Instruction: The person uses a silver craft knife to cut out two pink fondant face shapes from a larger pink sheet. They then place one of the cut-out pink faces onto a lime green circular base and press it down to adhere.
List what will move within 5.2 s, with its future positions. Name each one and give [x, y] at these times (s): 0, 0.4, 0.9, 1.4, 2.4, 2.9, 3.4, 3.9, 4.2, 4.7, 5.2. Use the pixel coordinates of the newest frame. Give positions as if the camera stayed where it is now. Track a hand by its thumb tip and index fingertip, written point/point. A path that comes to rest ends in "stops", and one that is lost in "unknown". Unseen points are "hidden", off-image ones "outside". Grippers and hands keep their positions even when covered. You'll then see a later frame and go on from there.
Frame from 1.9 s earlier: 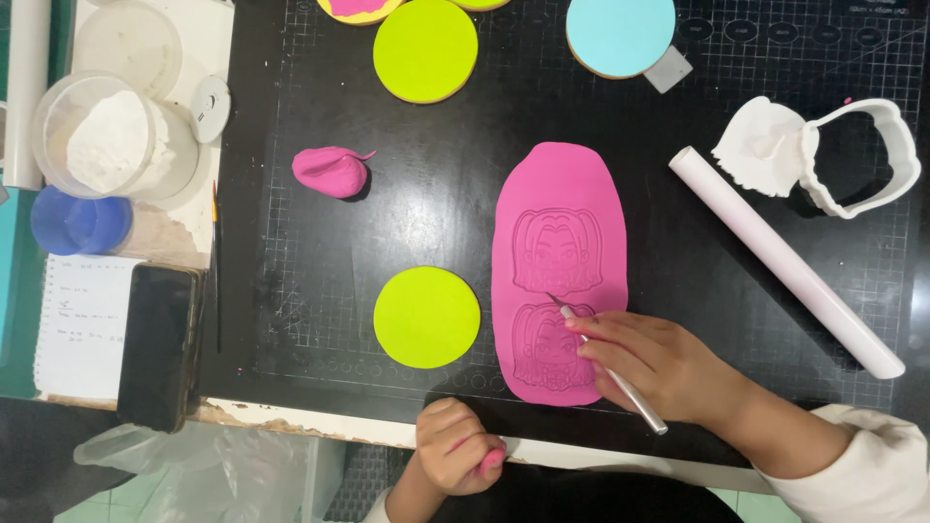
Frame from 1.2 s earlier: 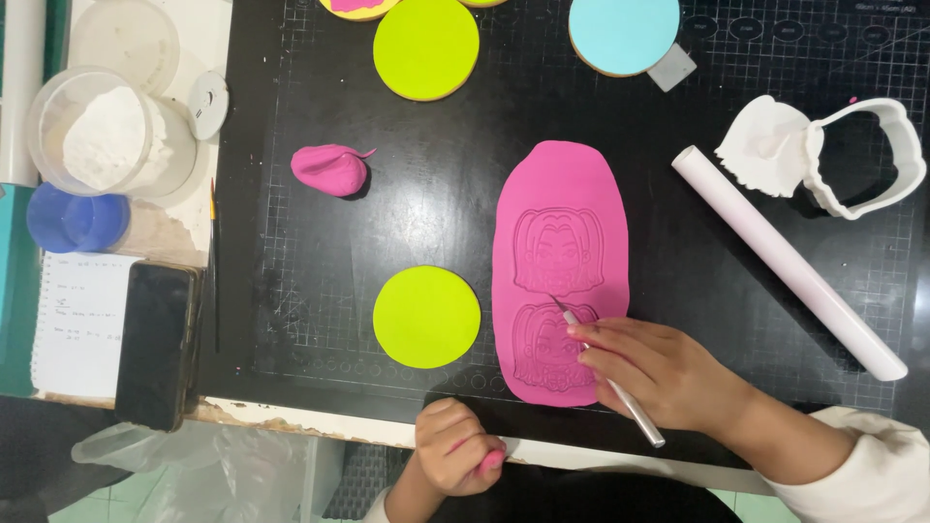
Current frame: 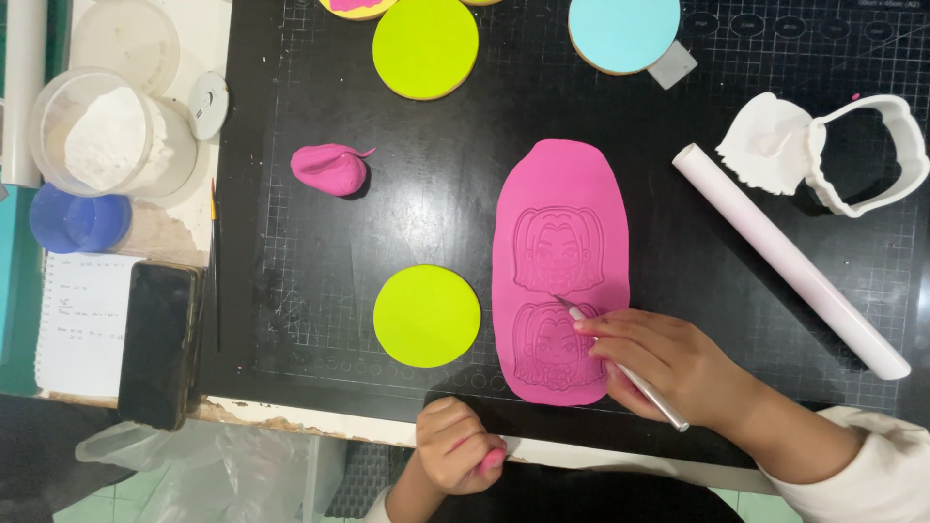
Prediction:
silver craft knife: [625, 366] [631, 363] [632, 364] [636, 364] [645, 354] [659, 342] [664, 338] [670, 335] [673, 334] [682, 330] [723, 233]
right hand: [604, 360]/[594, 350] [612, 357]/[601, 348] [613, 357]/[602, 348] [613, 355]/[605, 348] [628, 346]/[613, 348] [640, 334]/[624, 339] [639, 330]/[625, 333] [650, 327]/[635, 332] [653, 326]/[637, 331] [660, 321]/[646, 330] [703, 244]/[699, 192]

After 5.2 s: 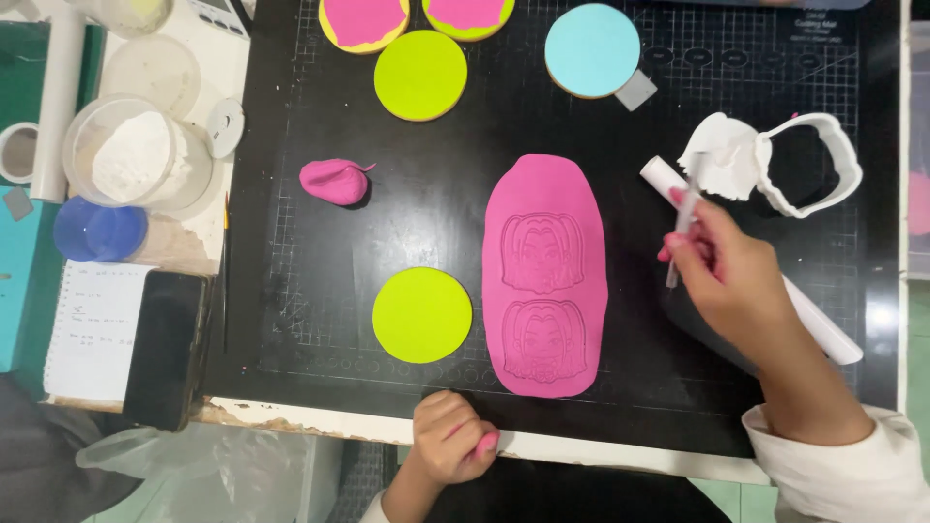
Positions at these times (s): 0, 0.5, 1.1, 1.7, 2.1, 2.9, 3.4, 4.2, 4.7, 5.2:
silver craft knife: [684, 221] [615, 183] hidden hidden [686, 245] stops
pink fondant sheet: [543, 200] [543, 200] [543, 211] [544, 235] [586, 459] hidden outside [831, 78] [773, 118] [773, 118]
lime green round base: [421, 315] [409, 332] [391, 302] [390, 319] [397, 330] [397, 330] [397, 330] [392, 298] [430, 320] [436, 326]
left hand: [495, 433]/[489, 435] [446, 368]/[419, 323] [432, 314]/[412, 286] [428, 328]/[421, 311] [504, 348]/[469, 298] [449, 431]/[571, 376] [617, 474]/[682, 429] [418, 334]/[338, 259] [460, 362]/[399, 285] [445, 374]/[384, 285]
right hand: [677, 242]/[671, 197] [599, 216]/[596, 196] [552, 167]/[558, 160] [555, 193]/[551, 189] [592, 358]/[581, 348] outside [602, 362]/[527, 348] [754, 42]/[806, 45] [622, 104]/[678, 71] [629, 114]/[658, 90]

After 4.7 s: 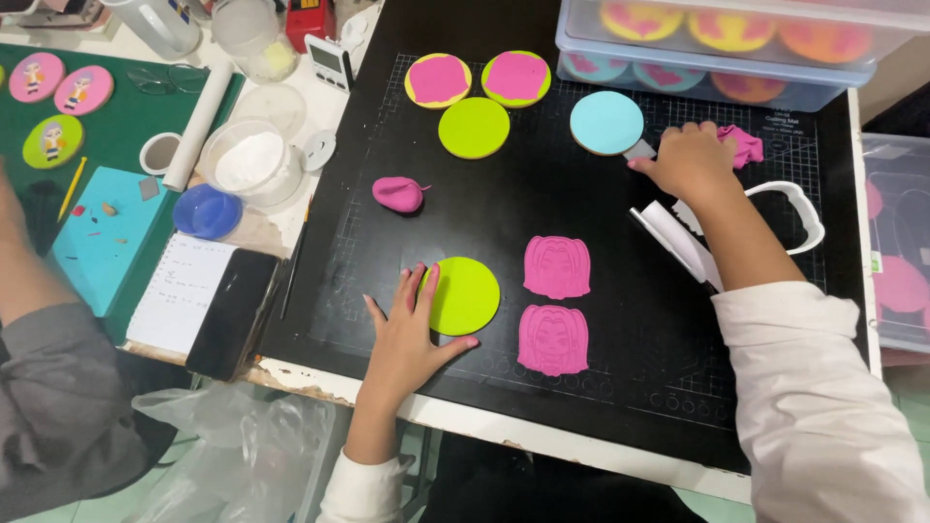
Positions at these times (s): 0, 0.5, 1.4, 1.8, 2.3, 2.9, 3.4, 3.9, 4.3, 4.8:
small gray square scraper: [639, 153] [641, 158] [586, 215] [591, 228] [585, 261] [565, 292] stops
left hand: [478, 339]/[437, 268] [465, 347]/[426, 265] [459, 344]/[426, 265] [440, 317]/[415, 266] [426, 311]/[417, 274] stops
right hand: [627, 159]/[672, 142] [632, 167]/[656, 154] [586, 216]/[581, 202] [591, 224]/[585, 226] [589, 264]/[581, 250] [571, 294]/[565, 285] stops

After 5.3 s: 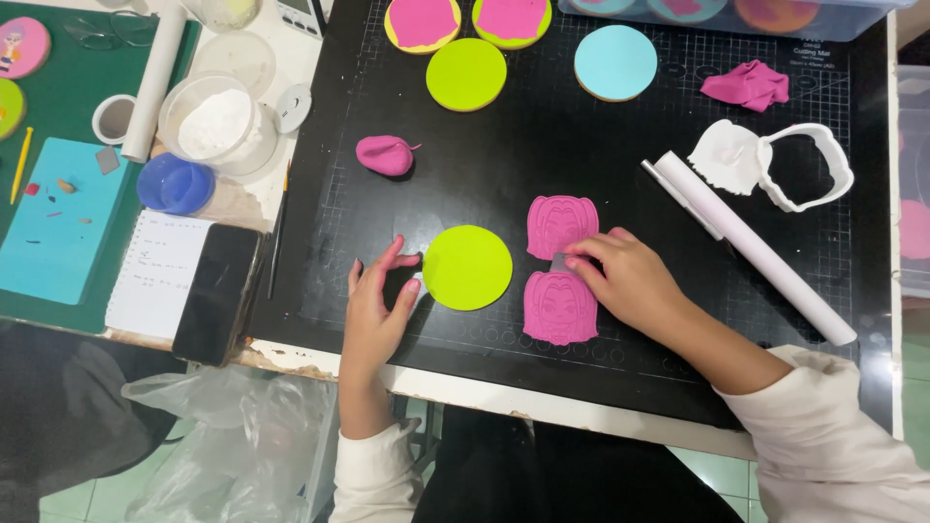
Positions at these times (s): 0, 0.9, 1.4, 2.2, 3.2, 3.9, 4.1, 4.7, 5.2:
pink fondant face cut-out: [559, 308] [559, 314] [554, 321] [553, 382] [433, 329] [461, 282] [460, 273] stops
small gray square scraper: [562, 263] [569, 278] [558, 285] [557, 345] [469, 173] stops
left hand: [420, 281]/[404, 239] [497, 335]/[500, 290] [524, 335]/[529, 293] [500, 313]/[580, 326] [368, 304]/[451, 268] [428, 259]/[448, 220] [423, 234]/[453, 231] [431, 257]/[435, 222] [432, 263]/[438, 226]
right hand: [571, 261]/[567, 254] [567, 291]/[565, 274] [565, 299]/[561, 289] [559, 383]/[549, 369] [449, 171]/[445, 153] [485, 274]/[472, 252] [482, 274]/[471, 251] [484, 268]/[476, 242] [486, 270]/[480, 241]

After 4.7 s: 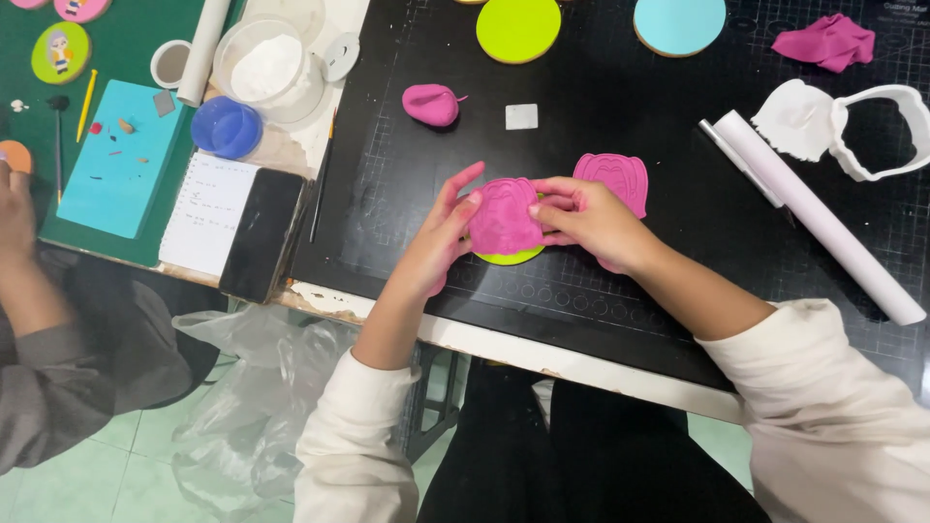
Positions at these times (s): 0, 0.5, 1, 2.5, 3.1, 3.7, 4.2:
pink fondant face cut-out: [506, 216] [509, 219] [507, 220] [507, 220] [508, 219] [507, 217] [513, 262]
lime green round base: [509, 254] [509, 254] [509, 254] [509, 254] [509, 254] [504, 212] [505, 253]
left hand: [477, 195]/[480, 165] [477, 200]/[484, 167] [480, 203]/[488, 169] [494, 210]/[495, 172] [495, 203]/[496, 169] [477, 207]/[470, 171] [471, 269]/[466, 238]
right hand: [527, 214]/[520, 189] [528, 218]/[523, 189] [532, 225]/[521, 192] [532, 216]/[522, 200] [538, 205]/[529, 192] [548, 209]/[541, 174] [553, 263]/[542, 217]

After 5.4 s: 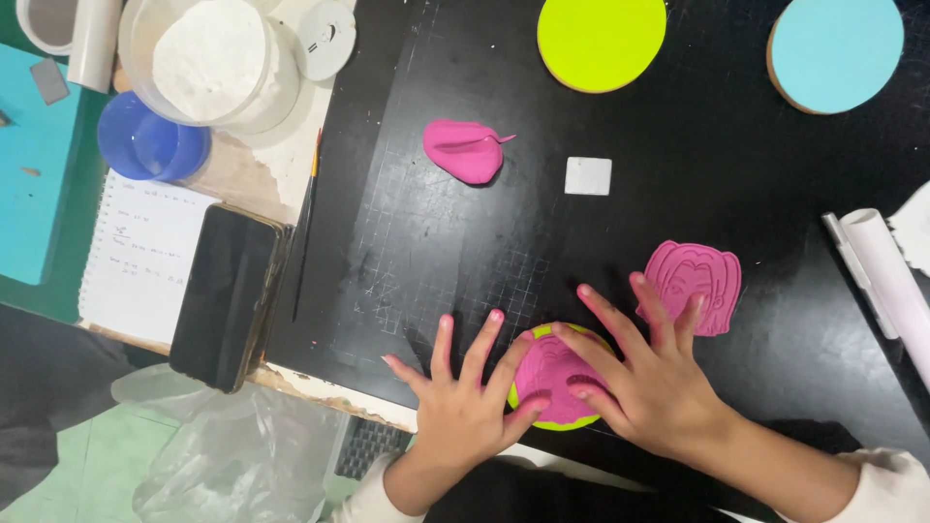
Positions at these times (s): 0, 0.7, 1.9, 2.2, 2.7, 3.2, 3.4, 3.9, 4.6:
left hand: [554, 399]/[528, 334] [555, 402]/[525, 341] [558, 402]/[526, 344] [556, 399]/[525, 345] [548, 400]/[513, 338] [532, 401]/[505, 339] [519, 412]/[503, 357] [536, 429]/[499, 369] [541, 443]/[534, 406]
right hand: [570, 388]/[559, 331] [567, 390]/[546, 339] [565, 388]/[546, 340] [604, 355]/[583, 315] [609, 383]/[590, 327] [607, 412]/[603, 345] [609, 413]/[623, 339] [609, 420]/[622, 354] [613, 419]/[627, 353]

